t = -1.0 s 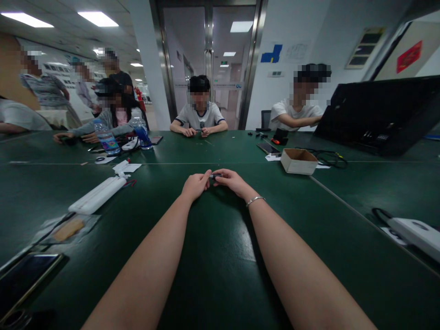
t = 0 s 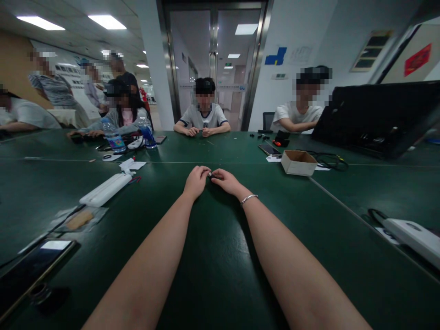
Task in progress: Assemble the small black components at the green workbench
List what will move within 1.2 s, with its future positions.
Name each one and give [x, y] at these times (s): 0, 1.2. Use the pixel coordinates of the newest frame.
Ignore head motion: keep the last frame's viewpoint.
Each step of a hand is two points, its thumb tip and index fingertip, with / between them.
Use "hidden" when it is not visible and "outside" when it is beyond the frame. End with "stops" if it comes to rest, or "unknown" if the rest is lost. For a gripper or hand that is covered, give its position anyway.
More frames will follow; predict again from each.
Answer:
left hand: [207, 171]/[210, 173] [210, 170]/[207, 181]

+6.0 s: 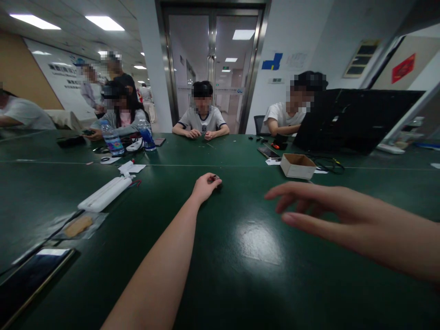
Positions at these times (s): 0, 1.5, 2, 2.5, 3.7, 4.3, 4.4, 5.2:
left hand: [221, 180]/[218, 179] [211, 172]/[209, 179] [210, 172]/[208, 175] [211, 174]/[209, 173] [210, 174]/[208, 167] [211, 172]/[210, 174] [212, 173]/[210, 171] [209, 175]/[211, 173]

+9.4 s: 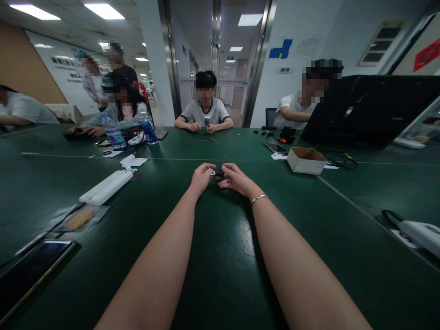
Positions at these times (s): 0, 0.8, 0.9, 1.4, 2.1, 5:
right hand: [220, 173]/[223, 165] [221, 174]/[222, 160] [221, 172]/[221, 163] [220, 174]/[220, 164] [219, 169]/[220, 172] [214, 182]/[215, 175]

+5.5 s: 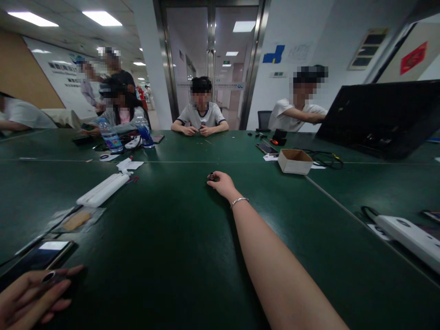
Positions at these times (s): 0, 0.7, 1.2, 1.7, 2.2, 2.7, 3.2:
right hand: [207, 183]/[207, 179] [207, 179]/[212, 177] [208, 180]/[209, 176] [213, 174]/[213, 168] stops

